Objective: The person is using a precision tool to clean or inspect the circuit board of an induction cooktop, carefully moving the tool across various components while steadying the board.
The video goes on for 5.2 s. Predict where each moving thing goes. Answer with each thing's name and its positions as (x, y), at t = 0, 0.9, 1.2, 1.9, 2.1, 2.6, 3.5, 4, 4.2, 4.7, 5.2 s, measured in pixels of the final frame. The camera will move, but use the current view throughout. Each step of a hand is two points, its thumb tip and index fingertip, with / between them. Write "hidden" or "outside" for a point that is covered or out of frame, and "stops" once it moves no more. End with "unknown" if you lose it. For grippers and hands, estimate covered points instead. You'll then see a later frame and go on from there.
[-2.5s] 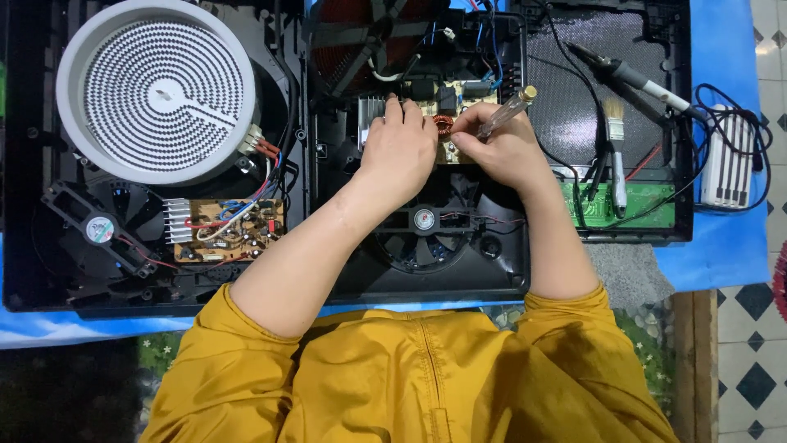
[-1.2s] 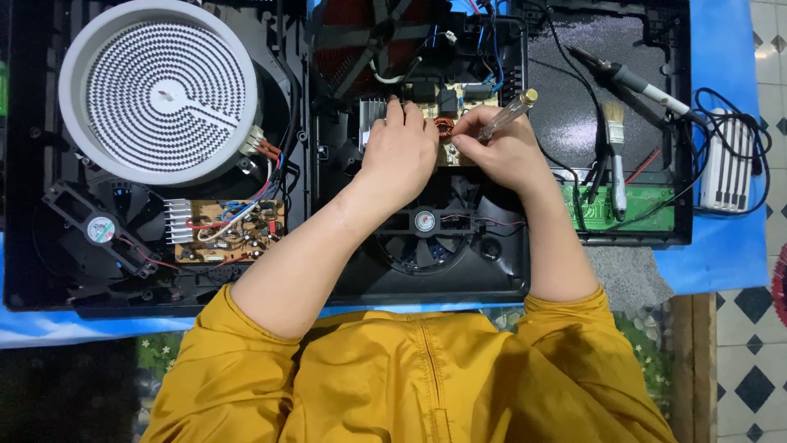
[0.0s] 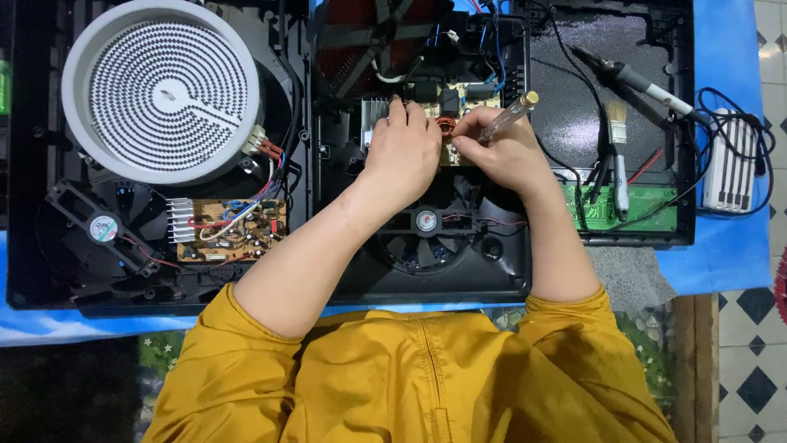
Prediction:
clear-handled tester screwdriver with yellow cap: (505, 119) (510, 114) (511, 113) (511, 111) (511, 111) (512, 111) (513, 110) (513, 102) (513, 100) stops
left hand: (427, 141)/(426, 119) (426, 141)/(426, 119) (426, 141)/(426, 119) (426, 142)/(426, 119) (426, 142)/(427, 119) (428, 142)/(427, 119) (426, 149)/(427, 120) (462, 154)/(466, 112) (562, 318)/(591, 268) unknown
right hand: (457, 144)/(455, 136) (455, 145)/(457, 135) (455, 144)/(457, 134) (456, 143)/(458, 134) (457, 142)/(459, 132) (457, 144)/(457, 135) (457, 143)/(459, 134) (473, 134)/(464, 122) (464, 133)/(464, 129) (458, 132)/(457, 121) (457, 135)/(456, 127)

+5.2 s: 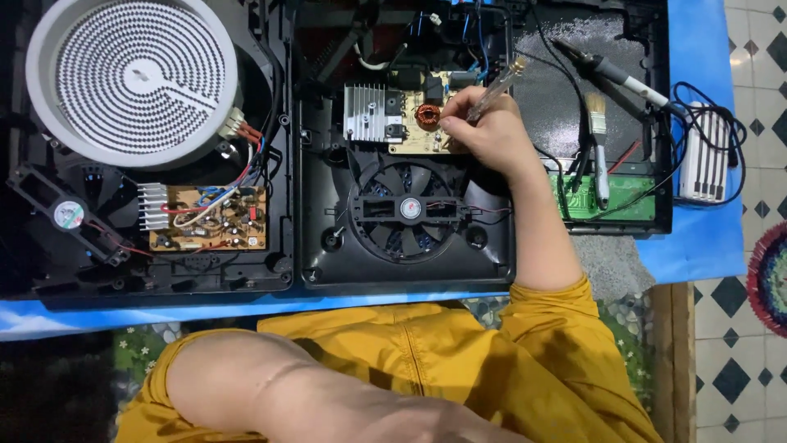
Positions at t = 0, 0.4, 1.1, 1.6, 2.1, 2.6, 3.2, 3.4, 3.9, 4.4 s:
clear-handled tester screwdriver with yellow cap: (494, 91) (496, 94) (490, 95) (488, 97) (491, 99) (493, 99) (488, 96) (487, 103) (493, 107) (489, 117)
left hand: (628, 321)/(641, 305) (553, 394)/(565, 382) unknown
right hand: (439, 129)/(439, 121) (440, 131)/(438, 122) (437, 133)/(435, 124) (440, 128)/(439, 124) (445, 128)/(444, 123) (442, 130)/(444, 118) (441, 128)/(450, 124) (441, 128)/(448, 124) (444, 130)/(452, 125) (438, 143)/(450, 143)

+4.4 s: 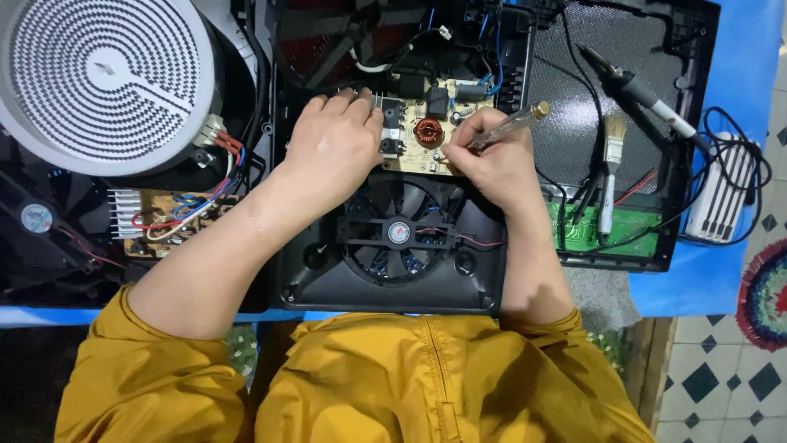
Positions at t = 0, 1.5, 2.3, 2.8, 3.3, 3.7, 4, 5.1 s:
clear-handled tester screwdriver with yellow cap: (507, 129) (514, 118) (519, 129) (518, 133) (522, 132) (525, 129) (529, 129) (514, 146)
left hand: (376, 159)/(380, 108) (381, 149)/(375, 116) (382, 151)/(376, 116) (380, 144)/(377, 118) (381, 145)/(379, 117) (384, 147)/(379, 117) (385, 149)/(379, 119) (380, 135)/(378, 118)
right hand: (446, 150)/(459, 152) (460, 146)/(471, 145) (456, 143)/(473, 143) (457, 138)/(474, 141) (462, 136)/(477, 139) (465, 135)/(482, 140) (468, 133)/(483, 138) (466, 129)/(474, 136)

